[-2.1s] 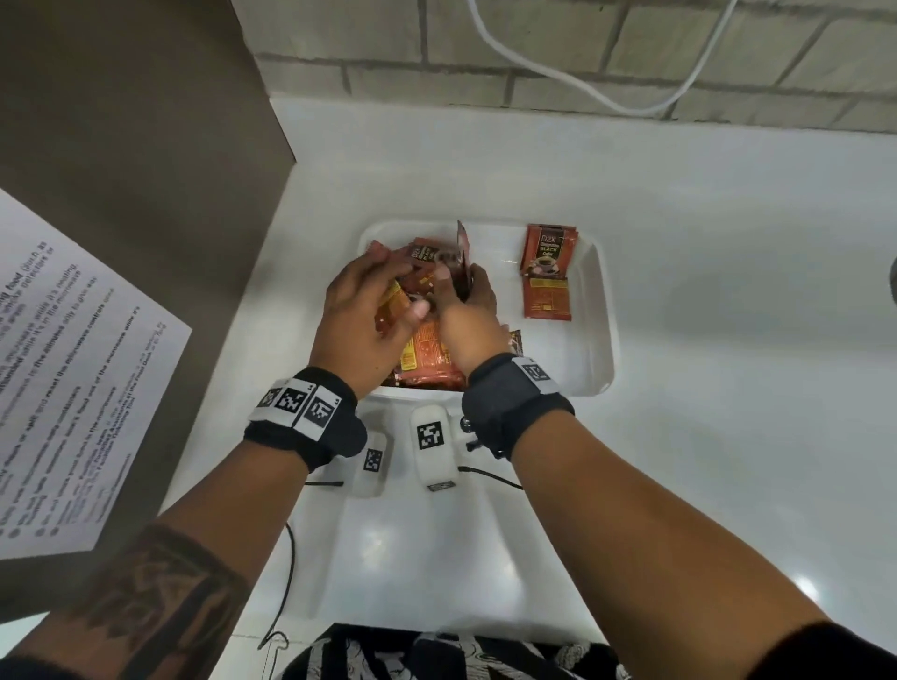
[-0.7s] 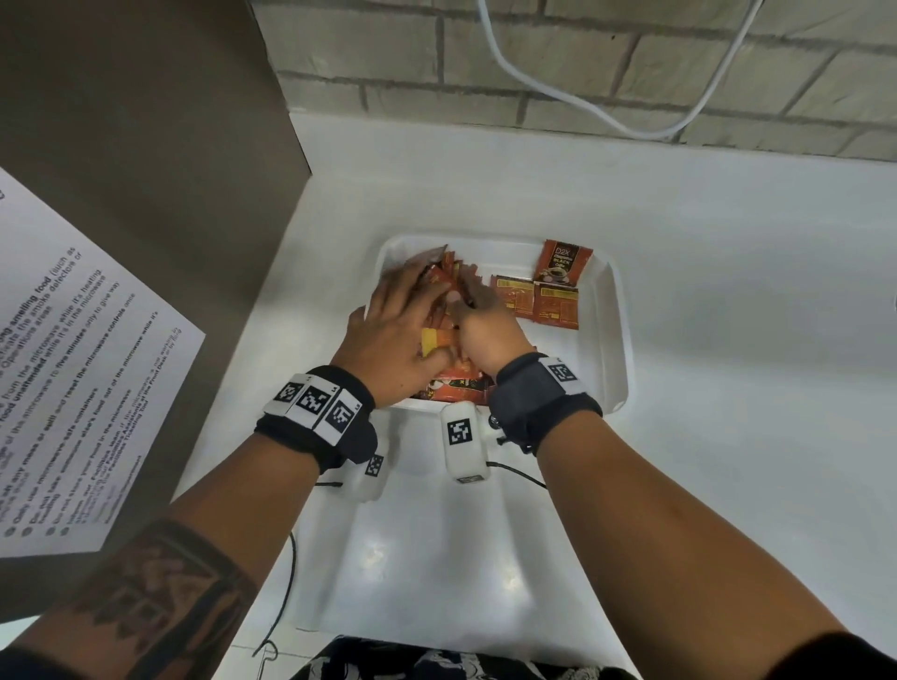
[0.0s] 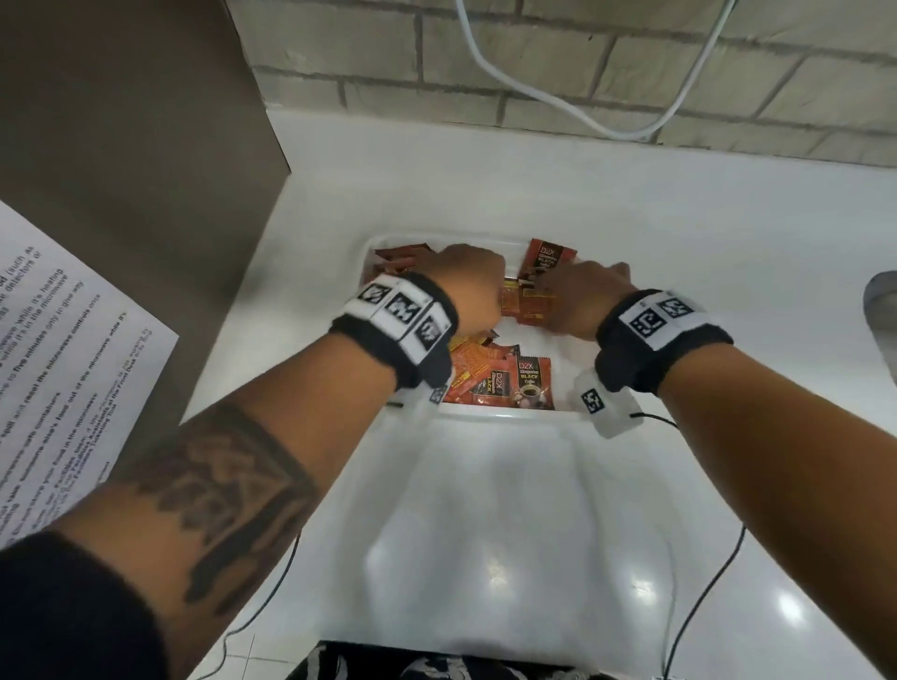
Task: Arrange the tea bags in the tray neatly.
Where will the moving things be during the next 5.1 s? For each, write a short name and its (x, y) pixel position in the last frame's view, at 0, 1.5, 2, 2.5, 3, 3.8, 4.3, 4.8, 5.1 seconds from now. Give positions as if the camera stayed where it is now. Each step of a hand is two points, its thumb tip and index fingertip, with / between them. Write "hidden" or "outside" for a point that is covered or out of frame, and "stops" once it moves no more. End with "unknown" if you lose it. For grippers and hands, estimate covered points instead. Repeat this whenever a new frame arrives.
left hand: (485, 296)/(487, 298) (534, 263)/(525, 220) (532, 279)/(514, 274) (531, 281)/(520, 275) (567, 318)/(545, 317) (533, 314)/(518, 296) (544, 275)/(528, 275) (546, 300)/(538, 301) (546, 305)/(536, 301)
right hand: (545, 314)/(544, 305) (551, 245)/(548, 227) (559, 243)/(553, 234) (561, 252)/(558, 234) (570, 252)/(562, 239) (575, 255)/(565, 250) (573, 255)/(563, 246) (561, 256)/(565, 241) (563, 260)/(566, 249)

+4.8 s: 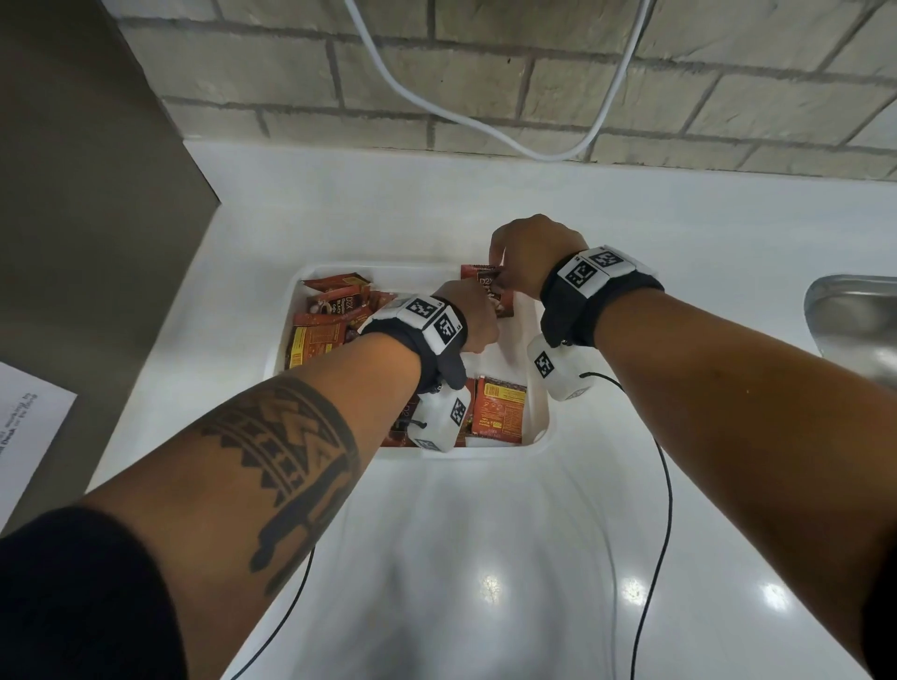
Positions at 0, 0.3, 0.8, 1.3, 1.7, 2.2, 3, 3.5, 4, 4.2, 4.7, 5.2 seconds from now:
handful of orange sachets: (496, 409) (496, 409) (496, 409) (438, 415) (433, 411) (425, 404) (364, 359) (311, 335) (307, 327) (327, 325) (320, 317) (308, 315)
left hand: (487, 327)/(481, 327) (487, 332)/(480, 327) (438, 319)/(446, 321) (407, 395)/(418, 366) (408, 412)/(421, 367) (392, 411)/(414, 363) (402, 352)/(427, 337) (356, 334)/(377, 323) (368, 321)/(360, 296) (382, 334)/(378, 301) (371, 317)/(375, 294) (348, 302)/(365, 284)
right hand: (499, 281)/(503, 266) (501, 286)/(505, 273) (487, 319)/(487, 301) (495, 407)/(467, 375) (453, 410)/(446, 386) (452, 394)/(477, 390) (381, 325)/(379, 312) (393, 289)/(409, 277) (390, 369)/(400, 327) (406, 343)/(425, 287) (430, 301)/(444, 280) (436, 302)/(428, 270)

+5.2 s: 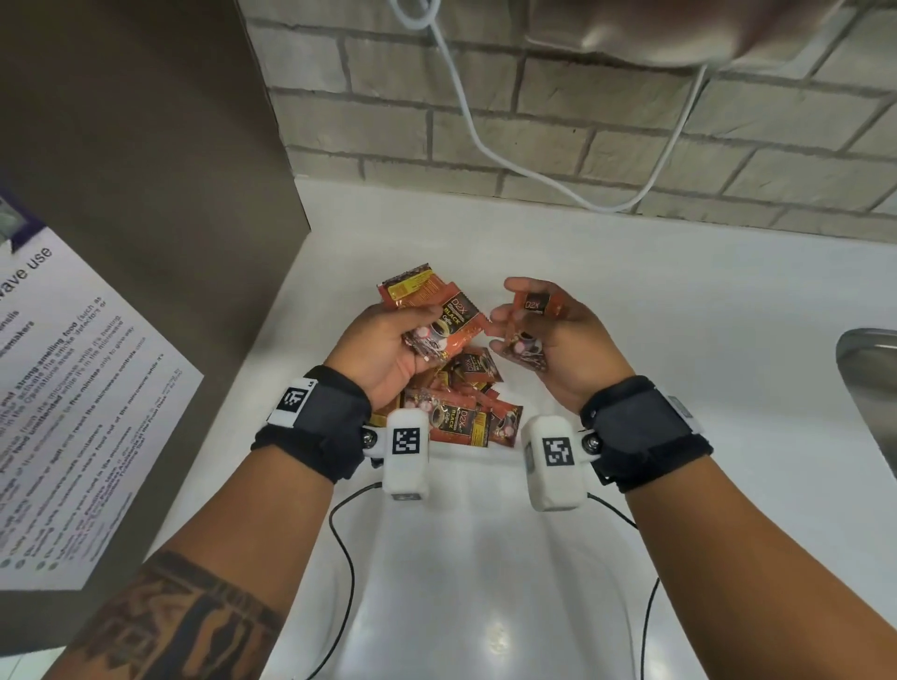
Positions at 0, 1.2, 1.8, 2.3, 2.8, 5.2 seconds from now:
handful of orange sachets: (436, 315) (433, 300) (477, 314) (487, 326) (510, 349) hidden
left hand: (441, 314)/(452, 301) (463, 313)/(468, 304) (455, 335)/(446, 258) (450, 302)/(456, 280) (514, 384)/(559, 293) unknown
right hand: (511, 320)/(505, 293) (514, 299)/(496, 282) (478, 294)/(481, 271) (484, 318)/(486, 287) (482, 334)/(467, 314) (565, 315)/(562, 315)

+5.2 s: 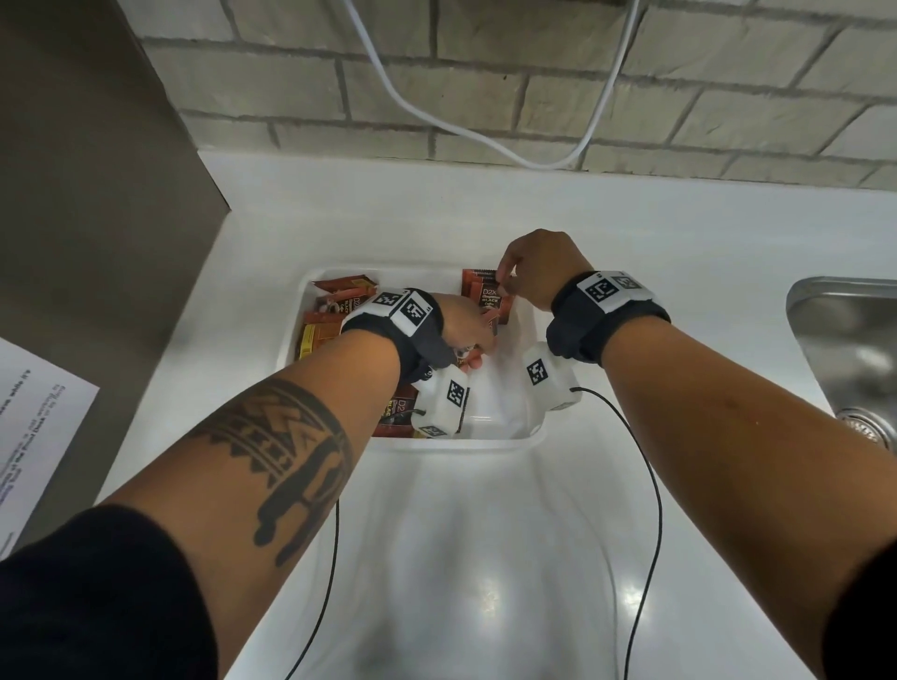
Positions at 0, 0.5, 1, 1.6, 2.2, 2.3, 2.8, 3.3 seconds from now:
handful of orange sachets: hidden (463, 351) (450, 278) (459, 357) (467, 347) (467, 346) (469, 351) (471, 354)
orange and black sachet: hidden hidden (475, 276) (491, 299) stops
right hand: (508, 287)/(503, 287) (506, 272)/(505, 271) (502, 271)/(501, 266) (518, 282)/(516, 284) (514, 282)/(518, 282) (512, 284)/(519, 282) (511, 290)/(510, 284) (505, 283)/(494, 287)

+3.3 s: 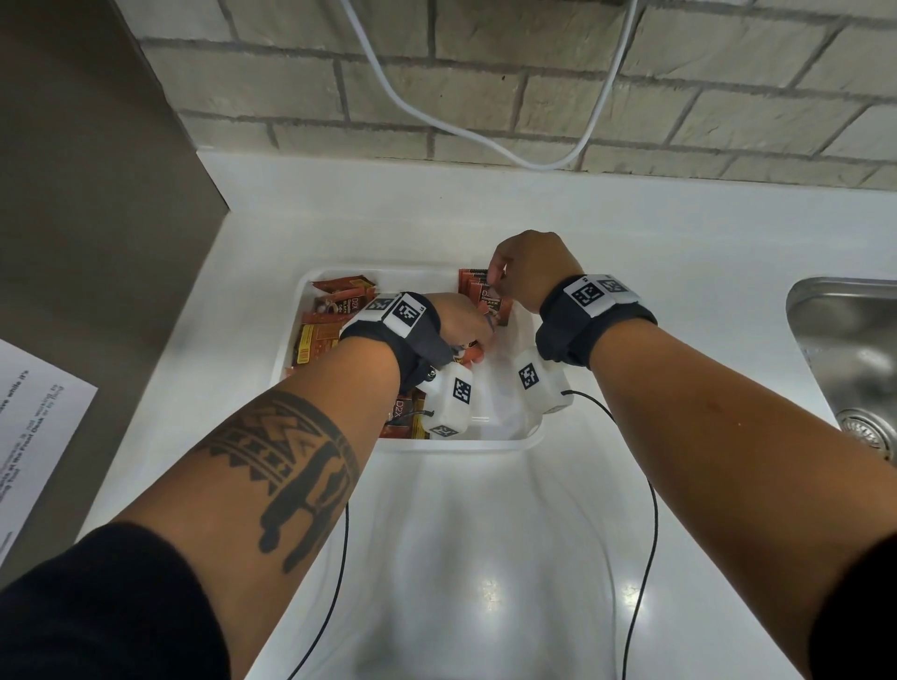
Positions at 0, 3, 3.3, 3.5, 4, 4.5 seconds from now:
handful of orange sachets: (469, 355) (481, 359) (471, 349) (454, 285) (433, 356) (469, 359)
orange and black sachet: hidden hidden hidden (475, 279) (492, 303) (489, 302)
left hand: (490, 347)/(484, 359) (503, 340)/(495, 323) (483, 348)/(490, 351) (485, 310)/(488, 302) (465, 345)/(453, 350) (490, 349)/(480, 346)
right hand: (504, 284)/(492, 288) (502, 292)/(492, 257) (510, 274)/(507, 247) (494, 281)/(497, 273) (519, 277)/(509, 290) (510, 281)/(508, 296)

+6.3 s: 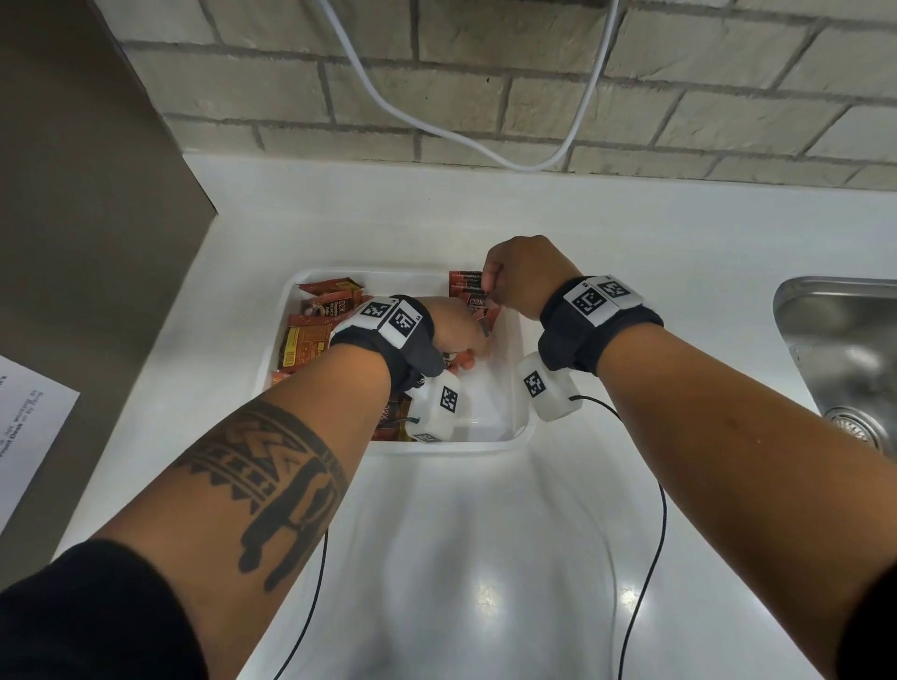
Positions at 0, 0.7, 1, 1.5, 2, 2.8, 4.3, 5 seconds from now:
handful of orange sachets: (461, 360) (439, 291) (415, 357) (455, 366) (456, 365) (463, 364) hidden hidden
left hand: (483, 353)/(477, 360) (480, 318)/(470, 317) (443, 334)/(424, 339) (481, 358)/(468, 358) (483, 357)/(470, 358) (490, 353)/(477, 356) (455, 357)/(450, 364) (484, 359)/(495, 336)
right hand: (495, 298)/(488, 293) (499, 286)/(493, 288) (508, 288)/(499, 298) (496, 285)/(496, 294) (499, 286)/(500, 293) (504, 286)/(492, 296) (526, 271)/(512, 282) (501, 303)/(492, 312)

